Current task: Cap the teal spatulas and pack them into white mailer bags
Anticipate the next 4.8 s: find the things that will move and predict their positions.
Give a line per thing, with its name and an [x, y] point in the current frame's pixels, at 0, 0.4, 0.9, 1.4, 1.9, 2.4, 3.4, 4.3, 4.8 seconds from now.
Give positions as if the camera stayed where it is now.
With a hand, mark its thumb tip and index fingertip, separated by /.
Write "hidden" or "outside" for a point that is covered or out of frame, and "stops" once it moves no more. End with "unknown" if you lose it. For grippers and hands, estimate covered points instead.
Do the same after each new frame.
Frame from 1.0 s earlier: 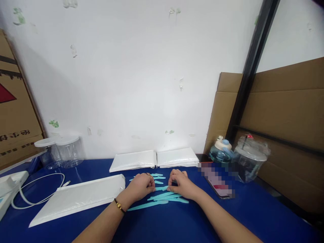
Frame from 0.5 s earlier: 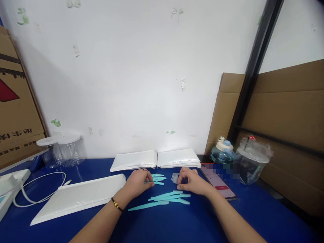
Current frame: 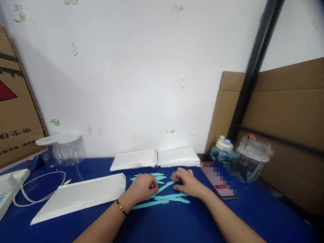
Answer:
teal spatula: [159, 190] [160, 187] [154, 181] hidden hidden hidden hidden hidden hidden
teal spatula: [172, 196] [172, 196] [173, 196] [164, 182] [153, 178] hidden hidden hidden hidden
teal spatula: [172, 198] [172, 198] [172, 198] [172, 198] [172, 198] [171, 199] [156, 176] hidden hidden
teal spatula: [149, 205] [149, 205] [149, 205] [149, 205] [149, 205] [149, 205] [149, 205] [160, 189] [161, 182]
clear plastic cap: [172, 182] [173, 185] [181, 183] hidden hidden hidden hidden hidden hidden
clear plastic cap: [185, 194] [185, 194] [186, 194] [179, 182] [181, 183] hidden hidden hidden hidden
clear plastic cap: [185, 201] [185, 201] [185, 201] [185, 201] [185, 201] [186, 201] [175, 176] hidden hidden
clear plastic cap: [165, 202] [165, 202] [165, 202] [165, 202] [165, 202] [165, 202] [165, 202] [173, 188] [181, 179]
left hand: [157, 189]/[156, 192] [153, 186]/[153, 188] [154, 184]/[152, 183] [154, 181]/[153, 184] [146, 177]/[146, 177] [161, 196]/[160, 194] [149, 178]/[147, 180] [160, 188]/[158, 192] [161, 182]/[160, 190]
right hand: [175, 188]/[175, 184] [173, 185]/[175, 186] [185, 191]/[185, 189] [178, 184]/[179, 185] [180, 175]/[178, 173] [185, 174]/[169, 170] [178, 176]/[179, 180] [173, 187]/[176, 189] [186, 180]/[183, 180]

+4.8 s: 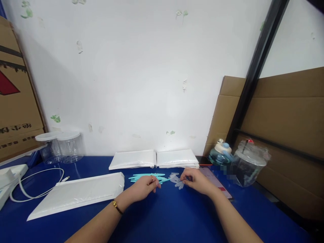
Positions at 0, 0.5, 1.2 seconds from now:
clear plastic cap: [179, 180] [178, 184] [172, 182]
left hand: [159, 182]/[158, 190] [161, 185]/[159, 190] [160, 184]/[163, 194]
right hand: [184, 181]/[181, 181] [183, 185]/[182, 184] [175, 181]/[173, 182]

